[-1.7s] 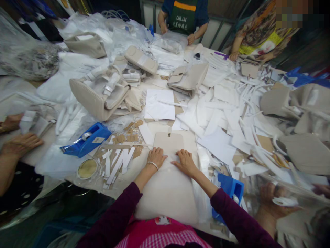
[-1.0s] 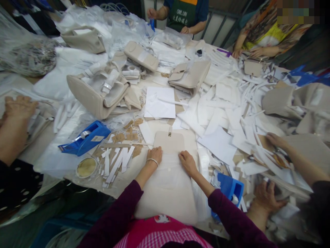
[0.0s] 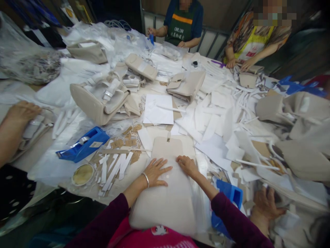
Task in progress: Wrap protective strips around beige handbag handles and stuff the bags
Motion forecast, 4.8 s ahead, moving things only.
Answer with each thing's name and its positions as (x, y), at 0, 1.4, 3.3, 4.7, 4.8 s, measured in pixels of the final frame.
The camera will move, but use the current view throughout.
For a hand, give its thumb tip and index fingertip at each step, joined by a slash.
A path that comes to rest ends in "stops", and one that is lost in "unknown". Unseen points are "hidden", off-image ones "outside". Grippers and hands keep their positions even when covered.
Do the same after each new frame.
beige handbag with wrapped straps: (165, 189) (167, 197) (166, 201) (170, 193) (170, 191)
right hand: (181, 162)/(178, 162) (169, 179)/(167, 175) (165, 190)/(173, 186) (168, 187)/(173, 187) (170, 184)/(173, 186)

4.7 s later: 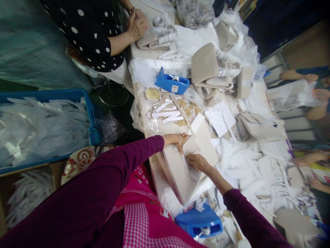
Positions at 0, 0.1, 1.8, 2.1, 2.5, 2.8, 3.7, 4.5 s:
beige handbag with wrapped straps: (183, 164) (183, 164) (191, 159) (190, 159) (190, 158) (186, 157) (186, 152) (194, 153)
left hand: (182, 155)/(190, 136) (181, 156)/(190, 135) (197, 149)/(196, 145) unknown
right hand: (188, 160)/(190, 163) (189, 160)/(188, 163) (198, 172)/(189, 163) unknown

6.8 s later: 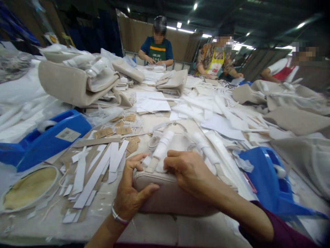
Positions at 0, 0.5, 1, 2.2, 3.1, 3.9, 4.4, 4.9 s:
beige handbag with wrapped straps: (178, 176) (178, 175) (183, 175) (186, 182) (178, 176) (221, 181) (214, 181) (194, 183)
left hand: (155, 183)/(141, 172) (154, 179)/(146, 162) (156, 180)/(147, 165) (156, 189)/(148, 170) (155, 192)/(148, 174) unknown
right hand: (177, 168)/(171, 175) (220, 157)/(207, 151) (229, 175)/(220, 165) (227, 199)/(220, 174) (219, 197)/(215, 165) (259, 195)/(226, 190) (232, 201)/(227, 193) (228, 188)/(230, 152)

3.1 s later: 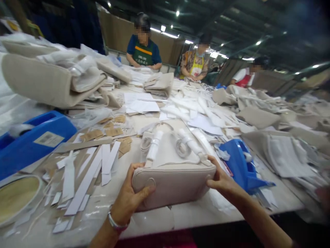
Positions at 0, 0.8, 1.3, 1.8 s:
beige handbag with wrapped straps: (173, 169) (208, 167) (203, 168) (187, 173)
right hand: (207, 180)/(203, 157) (235, 175)/(212, 175) (217, 184)/(212, 178) (213, 172)/(214, 144)

